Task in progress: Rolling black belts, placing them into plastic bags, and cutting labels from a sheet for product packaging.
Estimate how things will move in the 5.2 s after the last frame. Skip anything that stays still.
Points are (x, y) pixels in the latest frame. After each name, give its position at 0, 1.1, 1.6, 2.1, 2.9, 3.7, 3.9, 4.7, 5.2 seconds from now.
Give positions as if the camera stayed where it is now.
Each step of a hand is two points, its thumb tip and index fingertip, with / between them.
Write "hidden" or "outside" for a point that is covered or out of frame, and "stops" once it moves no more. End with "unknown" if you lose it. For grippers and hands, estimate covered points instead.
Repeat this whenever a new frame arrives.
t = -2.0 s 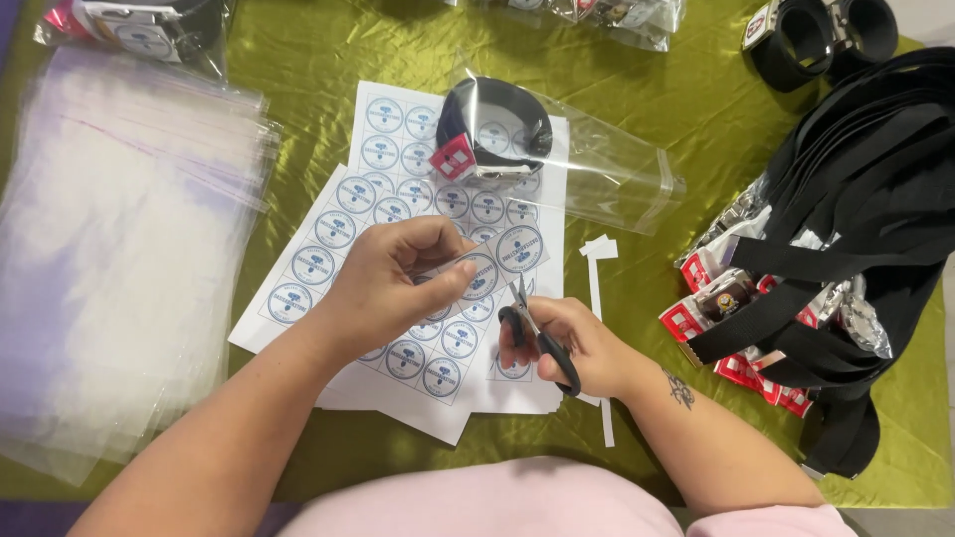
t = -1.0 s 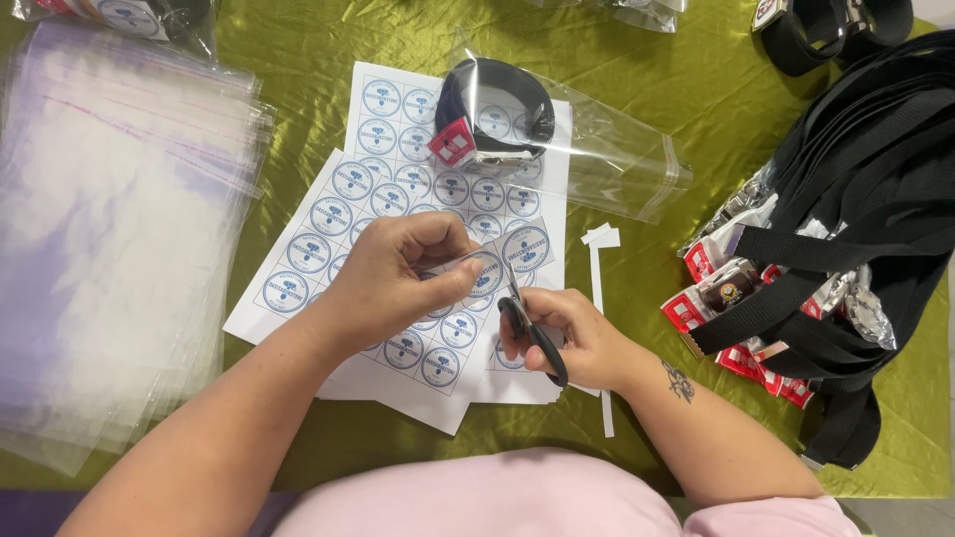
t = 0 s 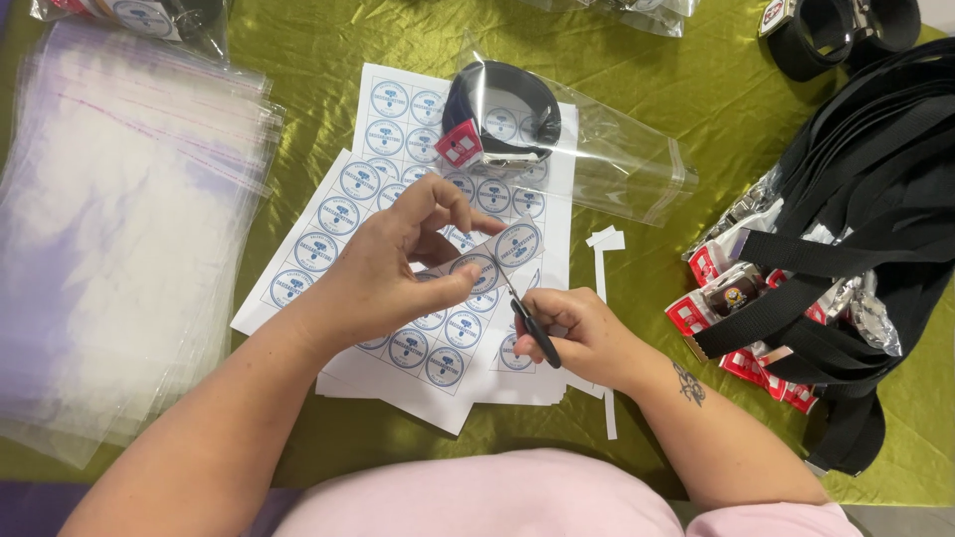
black-handled scissors: (528, 318) (527, 324) (527, 280) (516, 295) stops
single round-logo label: (516, 245) (517, 271) (494, 219) (509, 264) (660, 182) (536, 174) (526, 173) hidden hidden
small strip of labels: (473, 274) (473, 297) (460, 328) stops
clear plastic bag with rolled black belt: (513, 124) (513, 124) (513, 124) (513, 124) (513, 124) (511, 119) (511, 120) (523, 145) (519, 150)
left hand: (469, 273)/(469, 243) (471, 293)/(510, 257) (470, 242)/(488, 210) (513, 288)/(503, 231) (470, 230)/(451, 153) (475, 237)/(458, 157) unknown
right hand: (509, 344)/(521, 344) (508, 354)/(530, 345) (532, 306)/(547, 287) (529, 286)/(528, 265) (681, 193)/(681, 194) (542, 185)/(543, 173) (538, 183)/(536, 170) (666, 168)/(653, 160) (617, 113)/(622, 121)

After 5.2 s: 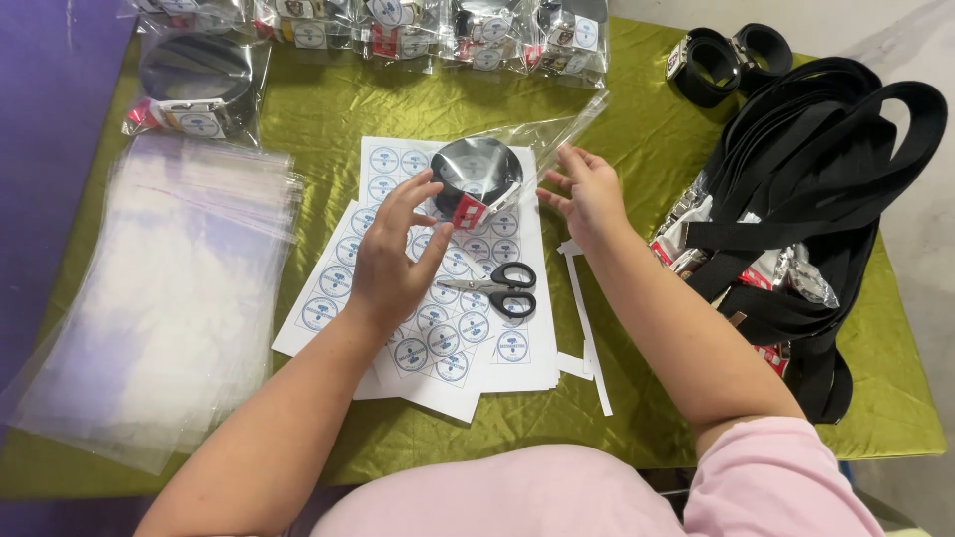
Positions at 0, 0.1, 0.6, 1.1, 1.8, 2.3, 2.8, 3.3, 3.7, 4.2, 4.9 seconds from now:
clear plastic bag with rolled black belt: (483, 178) (483, 178) (495, 154) (479, 223) (486, 217) (471, 204) (463, 202) stops
left hand: (449, 227)/(441, 189) (448, 226)/(440, 188) (442, 223)/(432, 186) (409, 199)/(414, 168) (446, 216)/(437, 199) (409, 194)/(412, 197) (400, 190)/(402, 194) (398, 191)/(399, 195) (399, 194)/(401, 198) (396, 190)/(396, 194) (390, 187)/(392, 206)
right hand: (559, 145)/(568, 153) (555, 148)/(558, 160) (576, 122)/(576, 128) (577, 146)/(572, 147) (579, 175)/(577, 176) (565, 186)/(564, 156) (521, 217)/(523, 212) (504, 233)/(506, 225) (508, 229)/(510, 223) (523, 220)/(524, 192) (544, 185)/(544, 183)

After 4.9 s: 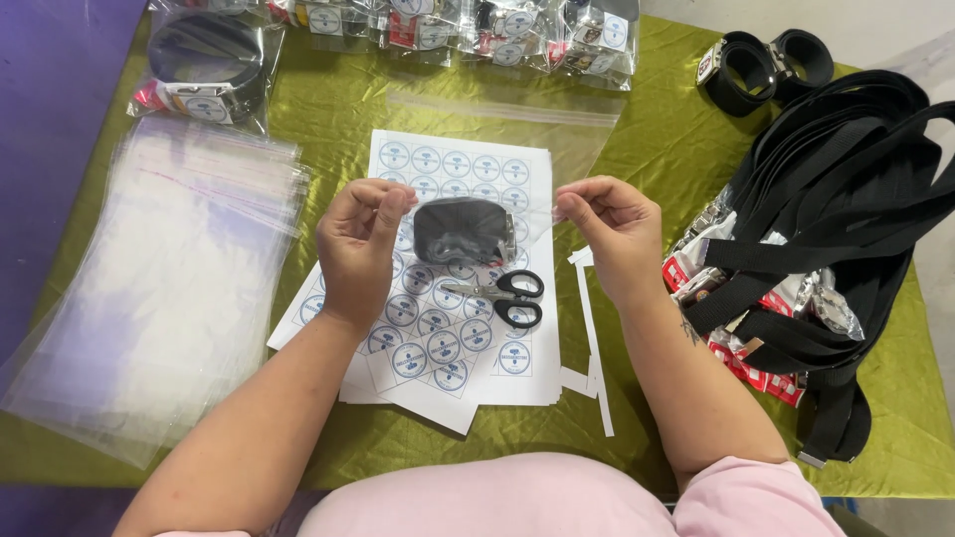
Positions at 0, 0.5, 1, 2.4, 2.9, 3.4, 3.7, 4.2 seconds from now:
clear plastic bag with rolled black belt: (469, 221) (464, 232) (502, 195) (475, 201) (341, 49) (338, 90) (331, 82) (332, 75)
left hand: (397, 191)/(399, 210) (402, 208)/(402, 240) (455, 222)/(451, 186) (438, 205)/(430, 185) (274, 25)/(272, 31) (292, 72)/(292, 86) (283, 53)/(266, 30) (394, 125)/(378, 71)
right hand: (561, 196)/(561, 194) (531, 228)/(547, 175) (548, 201)/(544, 176) (542, 198)/(521, 186) (474, 269)/(470, 218) stops

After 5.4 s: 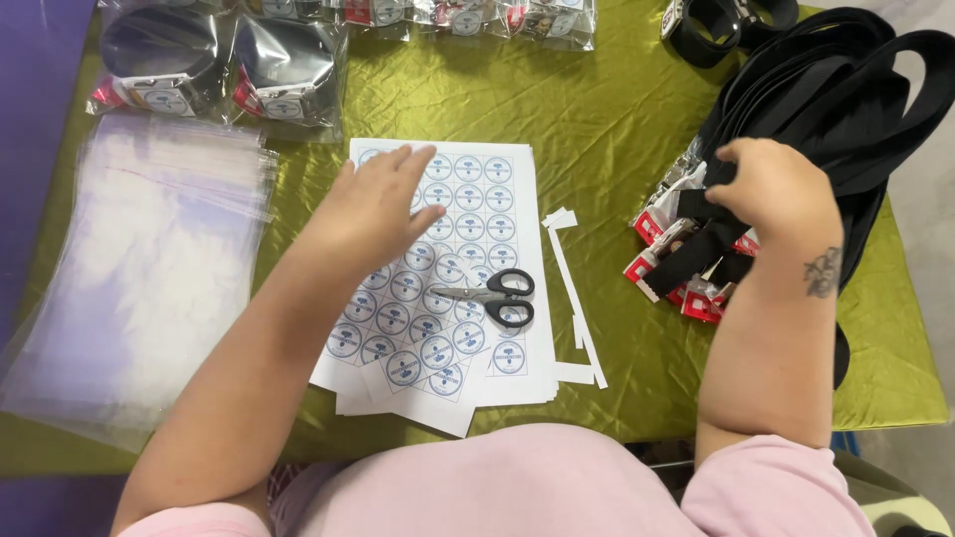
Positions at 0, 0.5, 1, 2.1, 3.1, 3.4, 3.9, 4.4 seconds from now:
black belt with metal buckle: (713, 204) (635, 145) (462, 202) (495, 203) (547, 82) (526, 211) (446, 105) (498, 160)
black webbing belt: hidden (614, 278) (618, 117) stops
left hand: (444, 213)/(430, 147) (517, 215)/(509, 108) (388, 197)/(373, 193) (459, 171)/(458, 175) (479, 166)/(469, 98) (503, 212)/(489, 210) (265, 31)/(293, 71) (431, 132)/(418, 145)
right hand: (706, 197)/(714, 159) (618, 177)/(624, 162) (537, 227)/(547, 218) (560, 210)/(562, 200) (620, 169)/(632, 158) (550, 221)/(558, 201) (591, 184)/(585, 173) (570, 180)/(557, 184)

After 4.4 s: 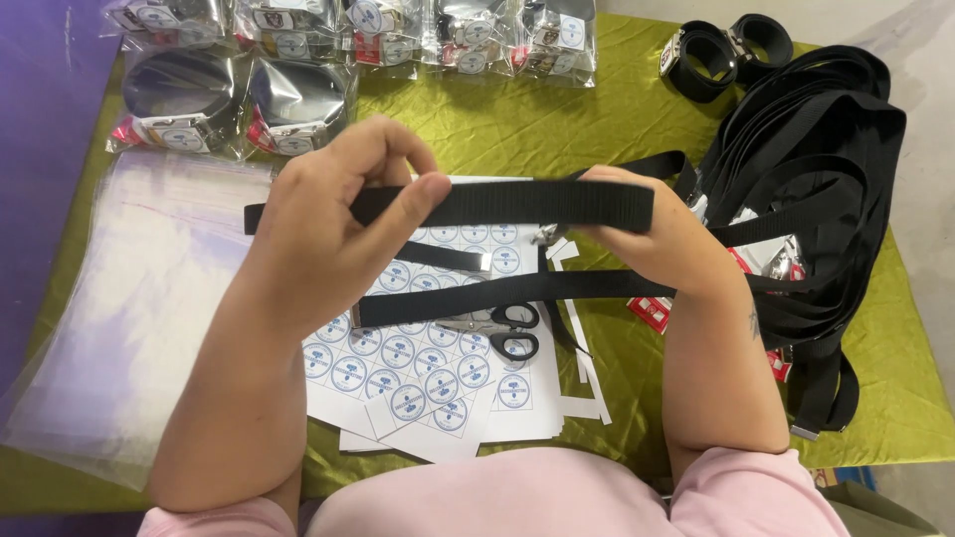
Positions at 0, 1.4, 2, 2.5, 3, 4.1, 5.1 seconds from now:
black belt with metal buckle: (500, 201) (320, 231) (535, 217) (497, 219) (511, 271) (483, 248) (436, 228)
left hand: (435, 180)/(422, 190) (515, 282)/(512, 226) (396, 234)/(409, 229) (398, 253)/(407, 237) (475, 273)/(476, 271) (414, 241)/(399, 259) (324, 221)/(311, 232)
right hand: (570, 217)/(558, 221) (540, 220)/(540, 182) (642, 209)/(644, 212) (564, 257)/(566, 258) (545, 268)/(551, 264) (564, 258)/(573, 269) (573, 256)/(576, 264)

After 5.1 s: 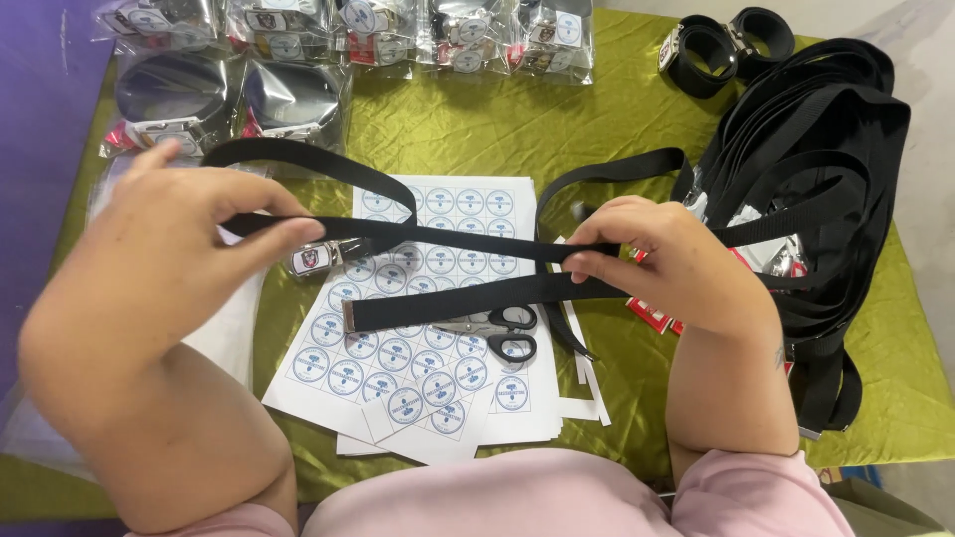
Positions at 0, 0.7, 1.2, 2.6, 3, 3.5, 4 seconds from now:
black belt with metal buckle: (433, 236) (455, 268) (470, 259) (471, 245) (485, 240) (498, 236) (499, 243)
left hand: (319, 231)/(307, 241) (424, 259)/(419, 258) (423, 244)/(426, 246) (421, 249)/(436, 243) (445, 264)/(449, 257) (432, 244)/(437, 231) (474, 277)/(469, 265)
right hand: (571, 263)/(574, 270) (551, 211)/(543, 194) (535, 209)/(511, 201) (511, 231)/(508, 238) (514, 230)/(520, 228) (545, 201)/(530, 193) (491, 229)/(495, 216)

